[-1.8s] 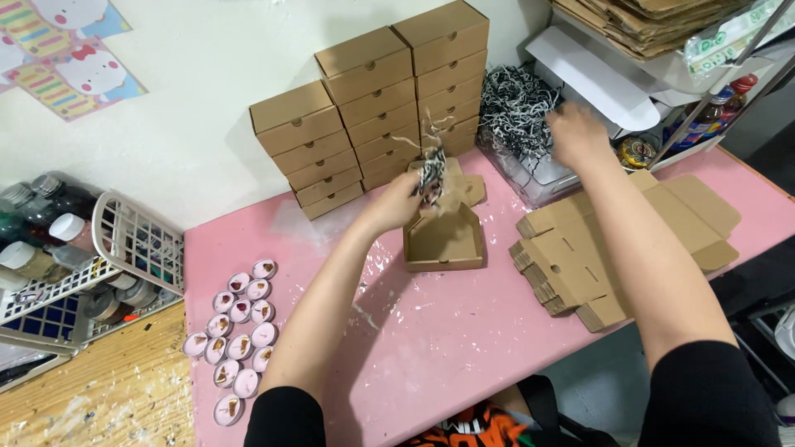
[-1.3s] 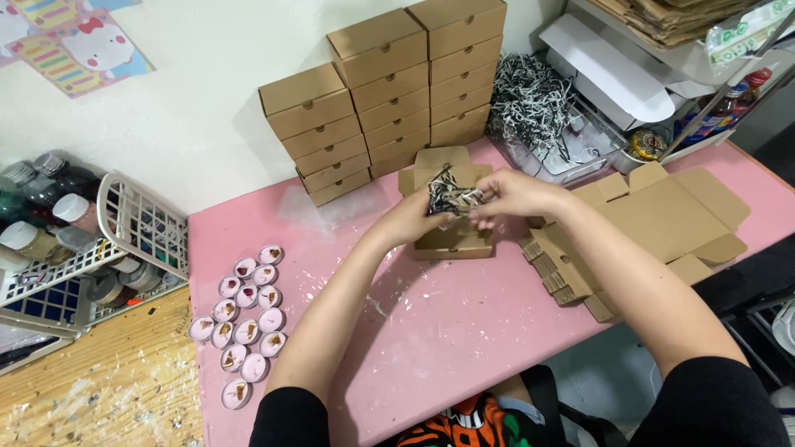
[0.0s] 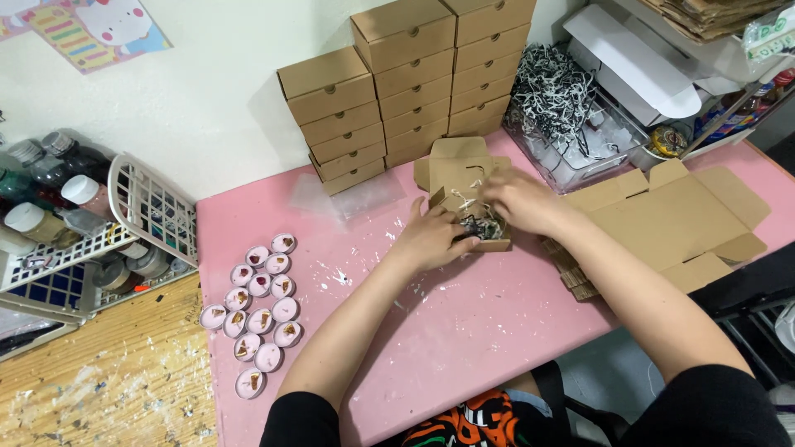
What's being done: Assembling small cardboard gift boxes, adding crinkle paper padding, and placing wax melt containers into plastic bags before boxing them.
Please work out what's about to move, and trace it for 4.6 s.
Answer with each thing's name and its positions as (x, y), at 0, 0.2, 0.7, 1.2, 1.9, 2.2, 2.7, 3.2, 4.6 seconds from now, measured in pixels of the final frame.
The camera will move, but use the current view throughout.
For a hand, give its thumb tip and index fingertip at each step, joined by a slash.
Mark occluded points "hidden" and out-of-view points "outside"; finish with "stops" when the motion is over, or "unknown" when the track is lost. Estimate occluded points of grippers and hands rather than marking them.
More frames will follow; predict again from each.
small cardboard gift box: (470, 209) (471, 207) (471, 209) (469, 209) (465, 204) (466, 207) (452, 213) (415, 211) (415, 211)
bunch of black and white crinkle paper: (478, 222) (475, 219) (476, 219) (472, 219) (472, 213) (477, 221) (461, 223) (415, 239) (415, 239)
left hand: (474, 242)/(460, 236) (472, 237)/(454, 231) (479, 246)/(467, 245) (473, 231)/(453, 219) (472, 232)/(460, 229) (468, 222)/(465, 213) (456, 234)/(436, 238) (411, 231)/(404, 228) (352, 212)/(343, 205)
right hand: (494, 210)/(481, 214) (478, 212)/(475, 195) (500, 196)/(504, 189) (500, 222)/(493, 217) (503, 216)/(478, 220) (504, 214)/(475, 204) (486, 249)/(483, 244) (545, 153)/(541, 140) (392, 243)/(386, 241)

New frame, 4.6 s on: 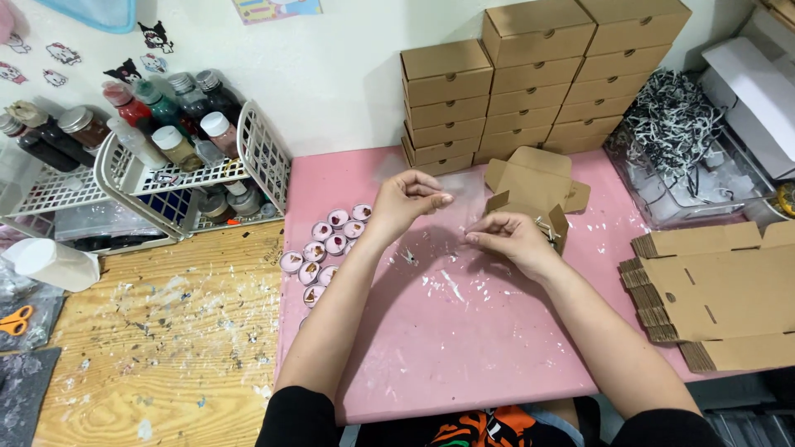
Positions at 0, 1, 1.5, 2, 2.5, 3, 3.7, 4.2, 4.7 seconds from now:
clear plastic bag: (457, 211) (462, 240) (466, 246) (467, 227) (405, 160) (393, 169) (454, 247) (466, 258) (463, 258)
pink wax melt container: (361, 214) (361, 214) (361, 214) (361, 214) (371, 215) (382, 216) (467, 192) (467, 206) (460, 215)
left hand: (446, 198)/(438, 189) (464, 216)/(461, 218) (471, 240)/(482, 205) (456, 210)/(451, 208) (399, 173)/(390, 163) (391, 176)/(388, 169) (446, 240)/(452, 233) (459, 245)/(471, 238) (461, 241)/(466, 237)
right hand: (475, 237)/(469, 234) (481, 230)/(488, 199) (486, 235)/(485, 229) (484, 255)/(481, 226) (416, 257)/(410, 230) (378, 231)/(378, 201) (476, 209)/(466, 173) (480, 212)/(464, 190) (480, 217)/(453, 206)

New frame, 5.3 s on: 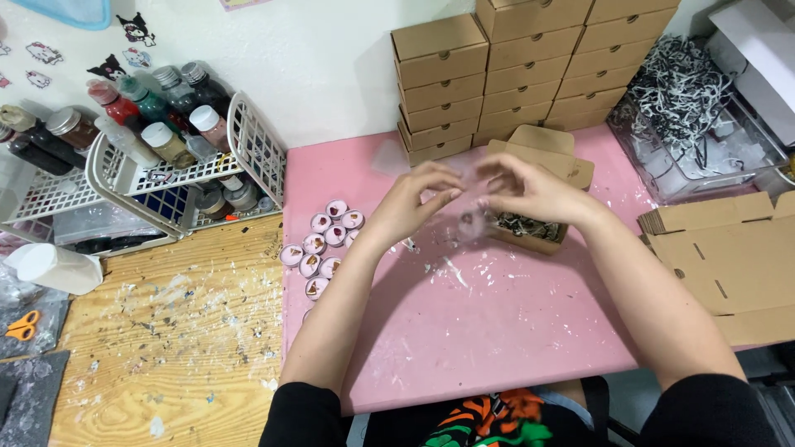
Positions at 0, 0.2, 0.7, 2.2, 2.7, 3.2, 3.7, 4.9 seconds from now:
small cardboard gift box: (534, 211) (534, 211) (534, 211) (557, 204) (555, 212) (548, 211) (543, 207) (534, 192)
clear plastic bag: (463, 214) (466, 203) (523, 195) (539, 224) (536, 223) (528, 220) hidden hidden
pink wax melt container: (470, 223) (472, 211) (543, 195) (550, 226) (546, 225) (539, 220) hidden hidden
left hand: (456, 196)/(462, 188) (455, 179)/(460, 170) (481, 187)/(473, 173) (515, 258)/(507, 186) (521, 253)/(496, 180) (518, 242)/(487, 181) (511, 221)/(488, 179) (494, 206)/(486, 175)
right hand: (486, 203)/(474, 175) (506, 219)/(494, 203) (558, 197)/(555, 179) (586, 204)/(576, 200) (579, 202)/(584, 186) (555, 219)/(577, 183) (560, 214)/(563, 188) (558, 213)/(561, 181)

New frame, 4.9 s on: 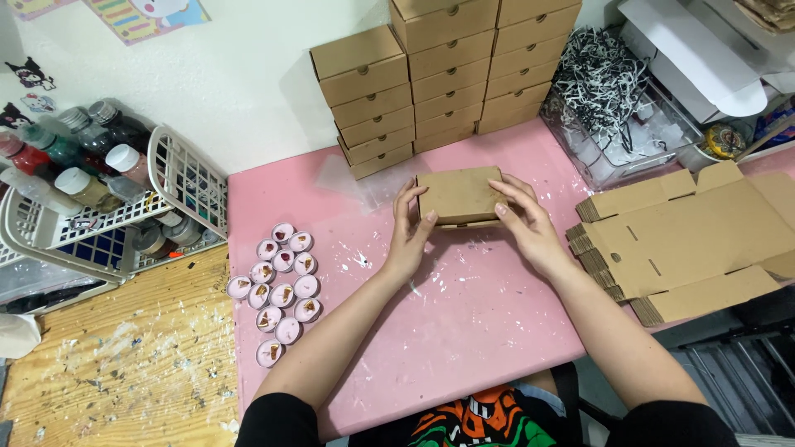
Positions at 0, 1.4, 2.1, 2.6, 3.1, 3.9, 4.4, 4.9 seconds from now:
small cardboard gift box: (461, 199) (426, 167) (349, 31) stops
small cardboard gift box: hidden (715, 254) (715, 254) (715, 254) (715, 254) (748, 253) (711, 215) (495, 217)
left hand: (434, 214)/(422, 184) (426, 198)/(368, 158) (330, 70)/(305, 49) (335, 63)/(300, 44) (341, 71)/(295, 53) (584, 239)/(590, 227) (590, 240)/(582, 240) (441, 244)/(434, 167)
right hand: (494, 213)/(492, 182) (464, 193)/(471, 155) (389, 35)/(386, 16) outside (541, 2)/outside (599, 227)/(613, 227) (628, 207)/(616, 204) (470, 261)/(459, 247)

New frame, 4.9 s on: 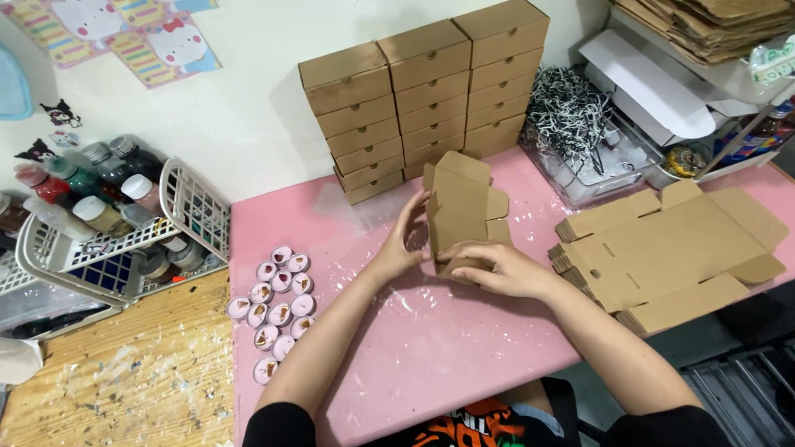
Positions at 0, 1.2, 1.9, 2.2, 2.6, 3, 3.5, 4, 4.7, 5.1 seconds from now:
small cardboard gift box: (465, 217) (456, 239) (449, 229) (448, 231) (443, 225) (444, 216) (444, 217) (441, 212) (458, 235) (467, 240)
left hand: (430, 258)/(421, 189) (435, 265)/(429, 226) (423, 248)/(390, 197) (422, 247)/(420, 204) (431, 246)/(423, 219) (437, 249)/(408, 213) (429, 260)/(423, 232) (427, 255)/(402, 221) (439, 244)/(417, 212) (443, 251)/(435, 223)
right hand: (457, 272)/(447, 261) (495, 243)/(501, 196) (486, 244)/(494, 197) (475, 248)/(485, 202) (480, 240)/(484, 213) (477, 247)/(493, 212) (472, 258)/(483, 219) (465, 256)/(491, 213) (495, 243)/(491, 224) (492, 239)/(492, 211)

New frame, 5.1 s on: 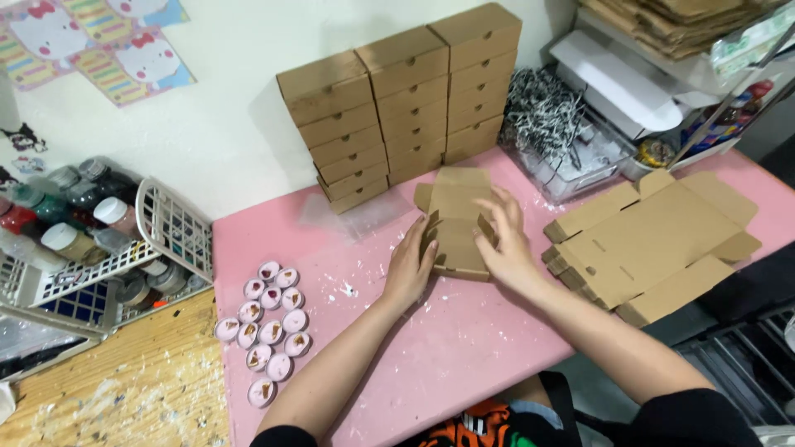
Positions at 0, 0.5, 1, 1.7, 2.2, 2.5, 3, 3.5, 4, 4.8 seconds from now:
small cardboard gift box: (458, 230) (483, 224) (486, 213) (486, 213) (486, 213) (486, 213) (486, 213) (486, 213) (463, 240) (457, 240)
bunch of black and white crinkle paper: hidden hidden hidden (545, 129) (527, 131) (513, 134) (514, 127) (465, 163) (452, 253) (455, 257)
left hand: (434, 244)/(424, 217) (494, 198)/(488, 173) (572, 157)/(571, 106) (541, 148)/(532, 113) (527, 138)/(530, 152) (523, 136)/(510, 136) (516, 136)/(506, 154) (466, 188)/(463, 193) (438, 273)/(455, 246) (430, 254)/(434, 225)
right hand: (481, 230)/(480, 202) (552, 140)/(571, 119) (563, 146)/(563, 138) (564, 146)/(566, 140) (551, 154)/(544, 116) (567, 139)/(564, 128) (545, 153)/(537, 124) (583, 127)/(584, 115) (468, 252)/(461, 240) (482, 253)/(476, 261)

